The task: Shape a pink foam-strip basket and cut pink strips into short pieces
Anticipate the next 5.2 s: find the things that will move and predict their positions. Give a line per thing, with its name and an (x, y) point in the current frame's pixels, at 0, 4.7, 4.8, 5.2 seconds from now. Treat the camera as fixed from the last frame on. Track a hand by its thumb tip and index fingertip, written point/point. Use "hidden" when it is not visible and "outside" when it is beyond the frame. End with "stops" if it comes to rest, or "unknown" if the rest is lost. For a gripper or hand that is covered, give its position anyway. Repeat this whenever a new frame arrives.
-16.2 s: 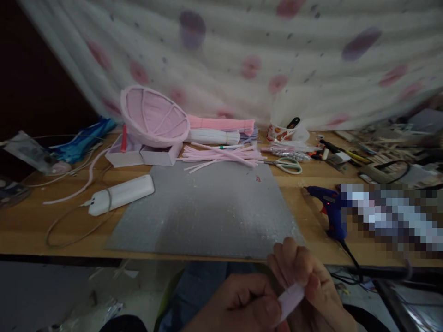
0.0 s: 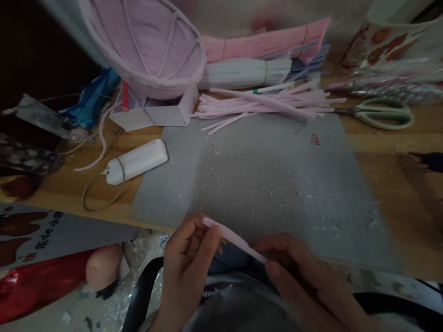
pink foam strip: (234, 239) hidden (328, 308) outside

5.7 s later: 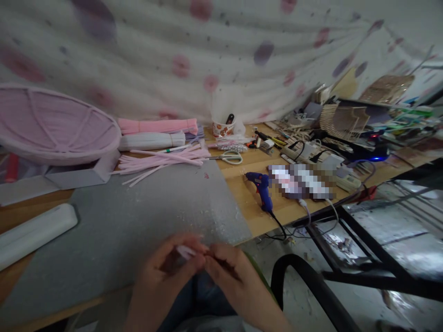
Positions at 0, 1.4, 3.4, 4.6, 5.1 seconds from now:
pink foam strip: (187, 252) (192, 259) (200, 260) (139, 215) (136, 212)
scissors with pale handles: (224, 158) (224, 158) (224, 158) (224, 158) (224, 96)
left hand: (199, 251)/(197, 245) (188, 257)/(193, 266) (196, 267)/(202, 272) (122, 242)/(140, 246) (116, 239)/(129, 248)
right hand: (200, 259)/(209, 285) (202, 261)/(194, 257) (205, 267)/(204, 271) (222, 148)/(224, 141) (234, 112)/(240, 107)

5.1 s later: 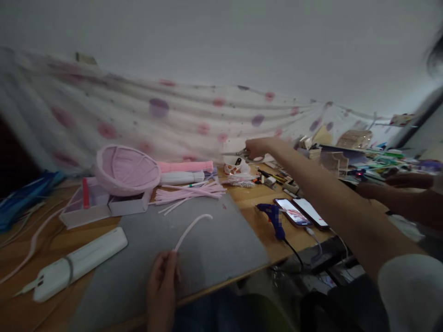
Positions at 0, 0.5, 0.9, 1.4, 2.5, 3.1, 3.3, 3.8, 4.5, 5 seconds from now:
pink foam strip: (188, 229) (185, 186) (216, 175) (216, 171) (192, 197) (218, 209) stops
scissors with pale handles: (241, 152) (233, 165) hidden hidden hidden (235, 239) (231, 239) (233, 231) (231, 239) (234, 238)
left hand: (175, 250)/(176, 264) (191, 198)/(189, 204) (213, 178)/(214, 181) (215, 175)/(217, 177) (181, 201)/(180, 205) (230, 227)/(227, 244) (225, 229)/(224, 248) (172, 220)/(174, 221) (222, 235)/(217, 227) (217, 237)/(215, 235)
right hand: (246, 160)/(249, 157) (233, 173)/(231, 167) (245, 172)/(239, 167) (244, 175)/(247, 171) unknown

